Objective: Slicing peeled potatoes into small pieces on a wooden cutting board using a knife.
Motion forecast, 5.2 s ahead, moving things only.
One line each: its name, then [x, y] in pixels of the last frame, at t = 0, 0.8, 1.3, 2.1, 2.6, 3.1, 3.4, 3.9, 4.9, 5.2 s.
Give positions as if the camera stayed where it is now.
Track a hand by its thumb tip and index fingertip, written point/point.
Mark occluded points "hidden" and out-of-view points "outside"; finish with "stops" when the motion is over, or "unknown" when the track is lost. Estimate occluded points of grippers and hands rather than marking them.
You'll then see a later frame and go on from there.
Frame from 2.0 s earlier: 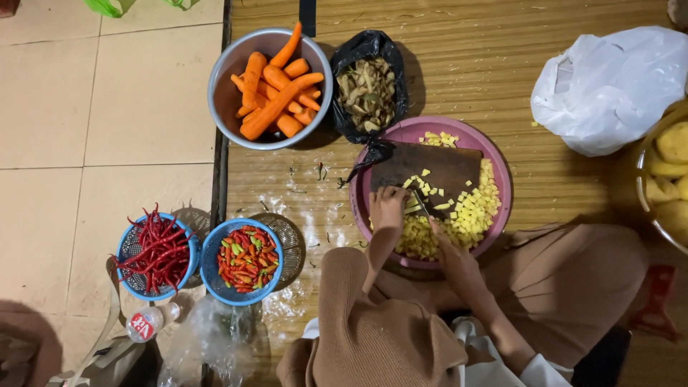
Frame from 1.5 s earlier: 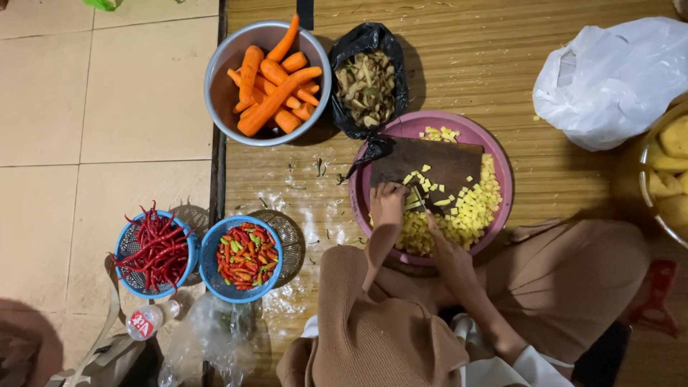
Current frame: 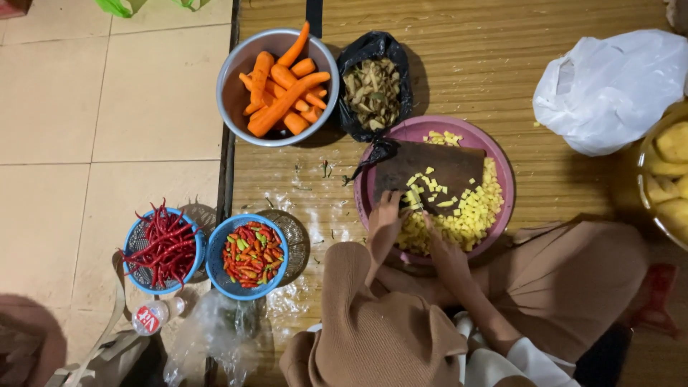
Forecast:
kitchen knife: [424, 213] [421, 207] [427, 197] [421, 209] [422, 216] [444, 212] [444, 226] [496, 207] [443, 209] [439, 206]
left hand: [412, 210]/[401, 195] [413, 204]/[401, 195] [412, 206]/[400, 197] [405, 203]/[398, 201] [406, 204]/[398, 202] [405, 201]/[404, 198] [432, 213]/[434, 205] [416, 232]/[417, 221] [404, 213]/[405, 208] [403, 197]/[403, 197]
right hand: [437, 242]/[425, 213] [437, 239]/[422, 214] [439, 228]/[426, 200] [443, 242]/[425, 214] [442, 251]/[427, 223] [457, 251]/[447, 219] [466, 255]/[451, 233] [525, 247]/[506, 217] [466, 245]/[452, 222] [454, 238]/[442, 210]

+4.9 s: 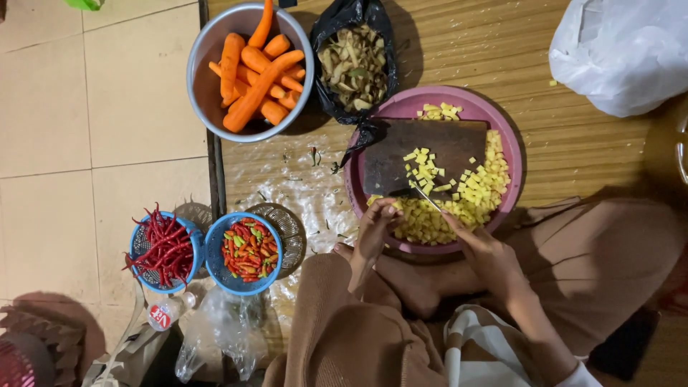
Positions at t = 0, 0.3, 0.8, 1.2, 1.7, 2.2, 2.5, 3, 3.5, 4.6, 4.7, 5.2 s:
kitchen knife: [432, 202] [427, 199] [413, 191] [401, 201] [403, 201] [419, 204] [449, 196] [461, 212] [473, 205] [563, 189] [566, 199] [476, 239]
left hand: [392, 205]/[395, 198] [390, 188]/[392, 187] [389, 189]/[386, 181] [392, 188]/[387, 188] [389, 190]/[387, 189] [392, 185]/[390, 177] [379, 189]/[379, 182] [401, 224]/[396, 213] [393, 218]/[392, 212] [403, 214]/[406, 201] [402, 213]/[406, 202] [425, 231]/[421, 199]
right hand: [459, 241]/[442, 218] [445, 234]/[430, 205] [430, 227]/[418, 198] [425, 240]/[409, 215] [429, 236]/[410, 208] [440, 247]/[425, 217] [460, 244]/[452, 211] [477, 250]/[467, 221] [484, 249]/[480, 226] [570, 238]/[573, 214] [583, 241]/[577, 219] [514, 265]/[496, 252]

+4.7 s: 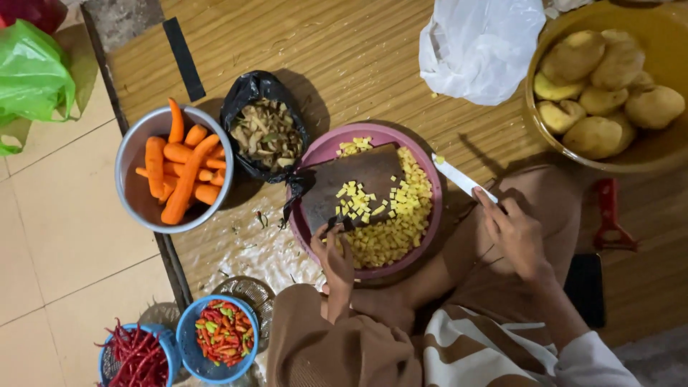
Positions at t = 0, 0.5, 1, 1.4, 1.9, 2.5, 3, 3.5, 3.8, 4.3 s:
kitchen knife: [462, 181] [408, 237] [452, 197] [452, 192] [446, 195] [467, 197] [461, 195] [435, 193] [442, 179] [432, 198]
peeled potato: [593, 137] [593, 137] [593, 137] [593, 137] [593, 137] [593, 137] [593, 137] [593, 137] [597, 112] [448, 147]
small bunch of cut potato pieces: [356, 201] [356, 201] [363, 195] [397, 181] [376, 190] stops
left hand: [344, 235]/[343, 224] [367, 245]/[355, 218] [382, 194]/[342, 176] [398, 181]/[382, 155] [341, 176]/[355, 147] [608, 80]/[615, 75] [598, 58]/[628, 40] [624, 165]/[640, 123] [619, 148]/[632, 105] [451, 163]/[433, 125]
right hand: [489, 211]/[475, 195] [445, 249]/[427, 243] [492, 216]/[479, 201] [491, 212]/[475, 195] [478, 210]/[472, 200] [475, 208]/[476, 200] [482, 210]/[475, 186] [482, 216]/[476, 201] [490, 211]/[481, 203] [459, 214]/[458, 212]

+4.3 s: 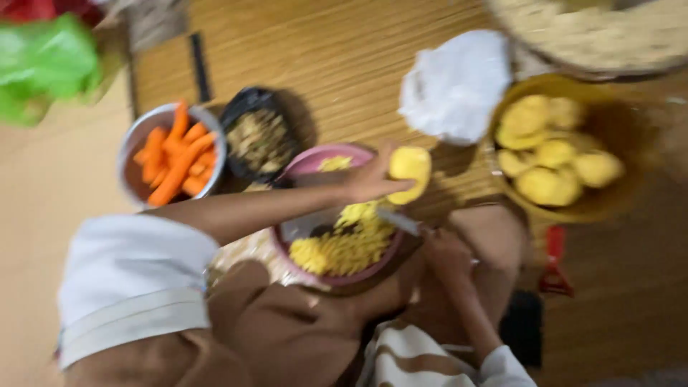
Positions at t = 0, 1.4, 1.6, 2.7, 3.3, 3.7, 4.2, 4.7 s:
kitchen knife: [404, 223] [323, 242] [325, 241] [307, 237] [303, 234] [301, 235] [300, 227] [305, 221]
peeled potato: [409, 174] [268, 236] [272, 237] [269, 240] [281, 237] [278, 231] [286, 232] [286, 228]
left hand: [417, 191]/[406, 157] [277, 230]/[275, 227] [280, 232]/[278, 228] [271, 231]/[270, 227] [273, 227]/[273, 223] [275, 224]/[273, 219] [281, 224]/[280, 221] [274, 219]/[279, 216]
right hand: [426, 240]/[426, 238] [346, 269]/[339, 257] [349, 269]/[343, 260] [323, 263]/[323, 242] [320, 260]/[322, 241] [319, 258]/[319, 237] [318, 251]/[317, 235] [319, 244]/[321, 226]

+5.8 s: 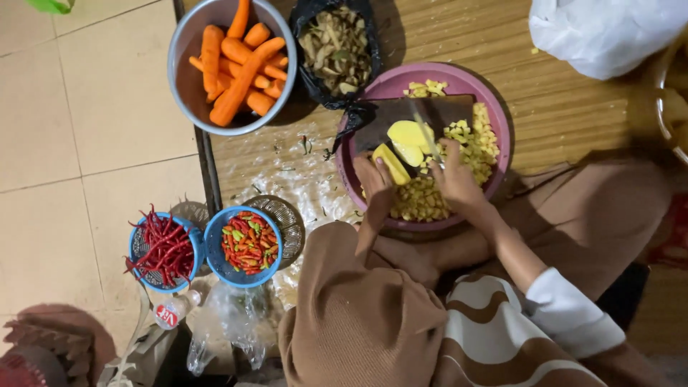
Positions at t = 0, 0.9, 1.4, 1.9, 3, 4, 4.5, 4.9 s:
kitchen knife: [429, 140] [403, 179] [397, 164] [401, 165] [421, 169] [388, 194] [389, 179] [382, 175]
peeled potato: [390, 164] [388, 167] [388, 166] [388, 163] [385, 160] [366, 181] [359, 167] [370, 162]
left hand: [376, 159]/[373, 151] [376, 154]/[372, 154] [373, 154]/[370, 153] [371, 155]/[366, 153] [386, 159]/[373, 156] [347, 161]/[362, 158] [347, 154]/[347, 153] [364, 154]/[352, 159]
right hand: [430, 167]/[441, 145] [421, 215]/[428, 192] [415, 202]/[419, 178] [414, 184]/[416, 164] [436, 203]/[436, 193] [401, 219]/[393, 193] [401, 202]/[402, 190] [393, 206]/[393, 185]

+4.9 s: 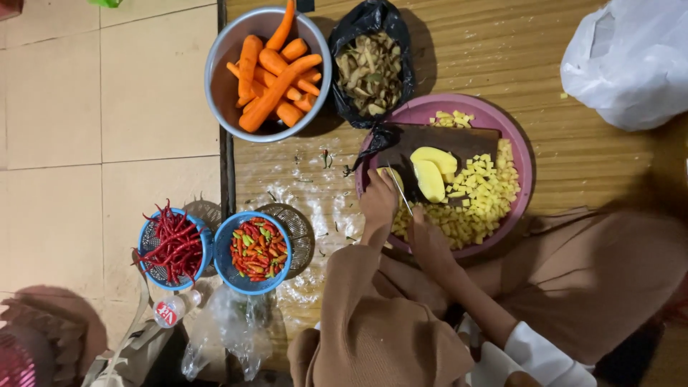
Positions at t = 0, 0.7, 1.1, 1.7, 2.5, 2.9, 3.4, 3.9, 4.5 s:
left hand: [386, 172]/[372, 176] [379, 175]/[376, 179] [377, 174]/[374, 179] [375, 178]/[375, 180] [375, 179]/[376, 183] [376, 182]/[375, 186] [371, 178]/[370, 177] [377, 172]/[373, 173] [377, 173]/[380, 177]
right hand: [411, 228]/[414, 207] [417, 233]/[418, 207] [417, 223]/[418, 202] [413, 224]/[420, 229] [407, 221]/[410, 206] [403, 217]/[406, 206] [414, 209]/[418, 192] [413, 220]/[417, 200] [412, 233]/[414, 205]

